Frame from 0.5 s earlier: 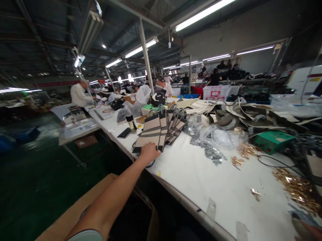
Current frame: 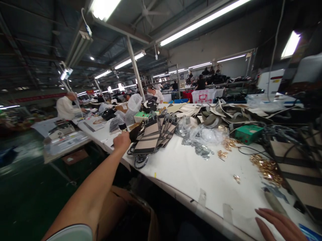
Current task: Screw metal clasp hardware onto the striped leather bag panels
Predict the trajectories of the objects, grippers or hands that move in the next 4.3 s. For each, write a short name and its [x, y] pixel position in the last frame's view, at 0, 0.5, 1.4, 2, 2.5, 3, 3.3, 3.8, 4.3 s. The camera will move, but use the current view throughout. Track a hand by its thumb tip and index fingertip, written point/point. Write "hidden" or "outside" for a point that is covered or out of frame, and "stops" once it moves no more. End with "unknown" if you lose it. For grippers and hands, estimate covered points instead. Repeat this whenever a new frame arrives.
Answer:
striped bag panel with wrapped handles: [135, 133] [147, 154] outside outside [206, 228] [204, 220] [202, 219] [202, 218] [200, 217]

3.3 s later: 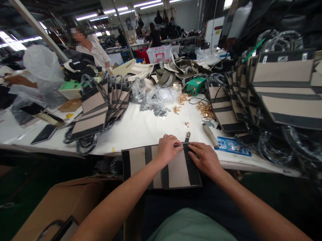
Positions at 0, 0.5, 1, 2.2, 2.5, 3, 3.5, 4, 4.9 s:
striped bag panel with wrapped handles: [161, 167] [160, 167] [159, 167] [157, 166] [158, 167] [157, 165] [158, 166] [157, 155] [161, 168]
small metal washer plate: hidden hidden hidden hidden hidden hidden [204, 122] [203, 113] [188, 145]
right hand: [190, 151]/[187, 145] [190, 151]/[187, 145] [190, 151]/[186, 145] [184, 124]/[184, 124] [184, 112]/[184, 109] [206, 122]/[202, 122] [206, 122]/[204, 122] [204, 115]/[202, 115] [193, 150]/[187, 147]

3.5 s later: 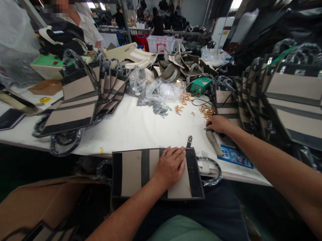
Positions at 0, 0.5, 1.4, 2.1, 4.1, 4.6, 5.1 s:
striped bag panel with wrapped handles: [157, 174] [158, 162] [160, 176] [170, 158] [151, 173] [153, 170] [159, 181]
small metal washer plate: [207, 127] [208, 118] [191, 152] hidden hidden hidden [187, 155]
right hand: [209, 128]/[207, 127] [210, 120]/[207, 120] [197, 158]/[190, 154] [192, 157]/[187, 149] unknown

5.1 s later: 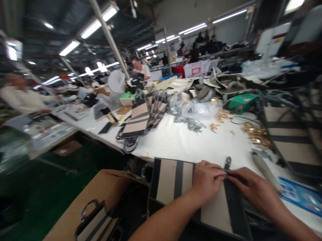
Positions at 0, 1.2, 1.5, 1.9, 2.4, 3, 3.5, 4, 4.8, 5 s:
striped bag panel with wrapped handles: [194, 193] [191, 186] [192, 186] [192, 187] [193, 192] [193, 185] stops
square metal backing plate: hidden hidden hidden hidden [195, 129] [210, 134] [239, 195] [233, 194] stops
right hand: [232, 178]/[232, 177] [200, 132]/[202, 132] [201, 132]/[200, 130] [196, 131]/[197, 129] [195, 129]/[196, 128] [210, 135]/[209, 131] [238, 194]/[239, 191] [236, 193]/[232, 191] [236, 198]/[234, 192] [236, 199]/[234, 193]

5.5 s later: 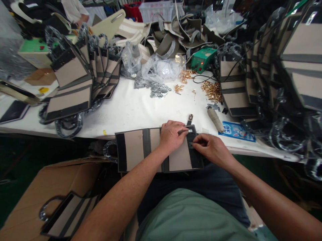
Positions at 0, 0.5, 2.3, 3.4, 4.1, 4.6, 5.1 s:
square metal backing plate: [191, 145] [193, 143] hidden [199, 139] [191, 144] stops
left hand: [187, 132]/[189, 131] [188, 133]/[188, 133] [193, 143]/[188, 134] [190, 140]/[187, 132] stops

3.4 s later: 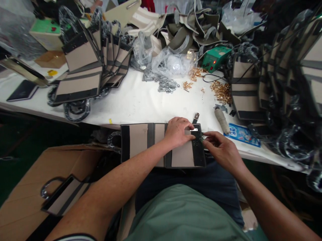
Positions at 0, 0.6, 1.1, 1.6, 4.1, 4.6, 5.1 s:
screwdriver with gray wrapped handle: [221, 120] [221, 120] [221, 120] [221, 120] [215, 128] [209, 122] [209, 122]
square metal backing plate: [204, 137] [196, 142] stops
left hand: [194, 137]/[193, 130] [194, 137]/[193, 130] [194, 137]/[192, 130] [194, 137]/[192, 130] [194, 132]/[193, 131] [193, 129]/[194, 128] [193, 129]/[194, 128]
right hand: [204, 142]/[203, 137] [197, 140]/[196, 140] [195, 141]/[194, 141] [196, 141]/[194, 141] [233, 107]/[228, 119] [230, 102]/[224, 114] [229, 103]/[225, 115]

